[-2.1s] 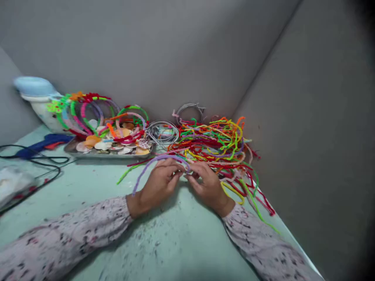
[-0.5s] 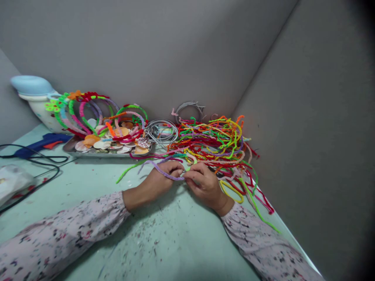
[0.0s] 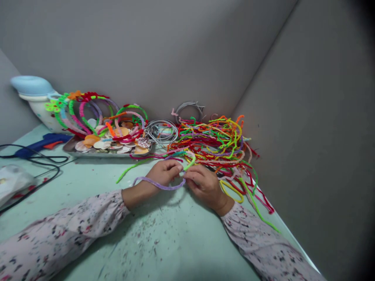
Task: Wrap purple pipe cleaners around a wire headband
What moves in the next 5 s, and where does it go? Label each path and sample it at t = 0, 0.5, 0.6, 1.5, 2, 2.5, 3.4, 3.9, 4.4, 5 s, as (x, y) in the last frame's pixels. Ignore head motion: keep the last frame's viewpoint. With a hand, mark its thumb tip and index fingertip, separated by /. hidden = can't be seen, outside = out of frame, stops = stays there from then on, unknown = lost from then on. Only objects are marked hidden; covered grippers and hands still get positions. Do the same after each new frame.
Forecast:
purple pipe cleaner: (158, 185) (158, 185) (158, 185) (159, 185) (159, 185) (159, 185) (159, 186) (156, 178) (156, 159) (155, 165)

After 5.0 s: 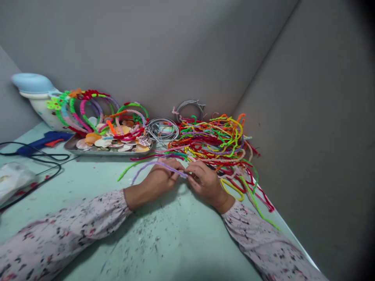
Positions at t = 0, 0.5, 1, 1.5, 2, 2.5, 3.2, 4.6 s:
purple pipe cleaner: (156, 163) (159, 158) (173, 143) (174, 142) (176, 141) (177, 142) (178, 144) (175, 148)

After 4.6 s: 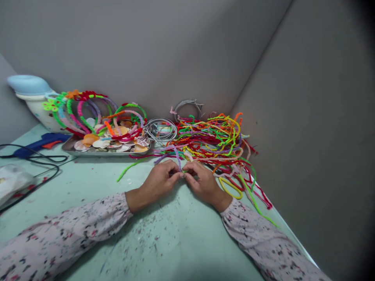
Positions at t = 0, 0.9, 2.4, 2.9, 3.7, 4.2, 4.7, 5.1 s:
purple pipe cleaner: (173, 148) (175, 148) (175, 146) (174, 147) (174, 145) (177, 142) stops
partly wrapped wire headband: (178, 154) (179, 154) (181, 146) (182, 149) (182, 145) (185, 141) (186, 141) (188, 144)
left hand: (182, 174)/(179, 177) (180, 173)/(177, 179) (180, 169)/(177, 177) (179, 168)/(176, 174) (180, 168)/(178, 175) (181, 169)/(184, 169) (182, 173)/(188, 173) (182, 176)/(188, 176)
right hand: (186, 174)/(183, 172) (184, 176)/(182, 176) (185, 176)/(182, 176) (185, 176)/(180, 172) (185, 176)/(180, 174) (191, 173)/(186, 169) (192, 175)/(188, 172) (193, 178)/(188, 175)

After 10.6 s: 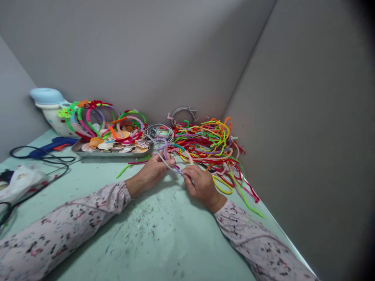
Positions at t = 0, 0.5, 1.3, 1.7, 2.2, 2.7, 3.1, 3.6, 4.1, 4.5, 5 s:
purple pipe cleaner: (165, 148) (155, 151) (167, 153) (164, 159) (147, 161) (141, 173) (142, 173) (141, 171) (145, 172) (146, 172) (140, 177)
partly wrapped wire headband: (174, 144) (175, 144) (179, 141) (180, 137) (178, 131) (174, 138) (175, 139) stops
left hand: (174, 162)/(170, 160) (170, 158)/(169, 153) (181, 170)/(181, 167) (182, 172)/(184, 168) (177, 161)/(175, 163) (177, 161)/(174, 166) (177, 161)/(173, 167) (176, 161)/(173, 167) (177, 162)/(176, 166) (176, 163)/(174, 168) (175, 164)/(174, 168)
right hand: (185, 176)/(181, 174) (186, 175)/(183, 172) (189, 171)/(184, 168) (187, 174)/(182, 171) (182, 163)/(178, 160) (181, 165)/(177, 163) (181, 166)/(178, 165) (181, 165)/(176, 160) (182, 164)/(177, 162) (182, 166)/(178, 165) (181, 167)/(176, 166)

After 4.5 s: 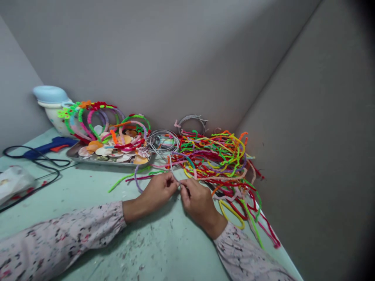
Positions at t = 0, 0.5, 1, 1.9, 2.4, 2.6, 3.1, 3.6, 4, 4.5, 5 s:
purple pipe cleaner: (141, 191) (133, 197) (129, 198) (149, 218) (157, 242) (176, 227) (194, 206) (190, 153) (177, 148) stops
partly wrapped wire headband: (180, 155) (179, 155) (178, 157) (180, 152) (180, 150) (176, 154) (178, 157) (182, 154) (187, 153) (187, 156) (189, 156)
left hand: (178, 183)/(175, 188) (176, 184)/(175, 189) (176, 187)/(172, 192) (181, 188)/(175, 195) (178, 180)/(184, 175) (178, 182)/(181, 181) (176, 184)/(177, 184) (176, 183)/(177, 184) (177, 183)/(177, 185) stops

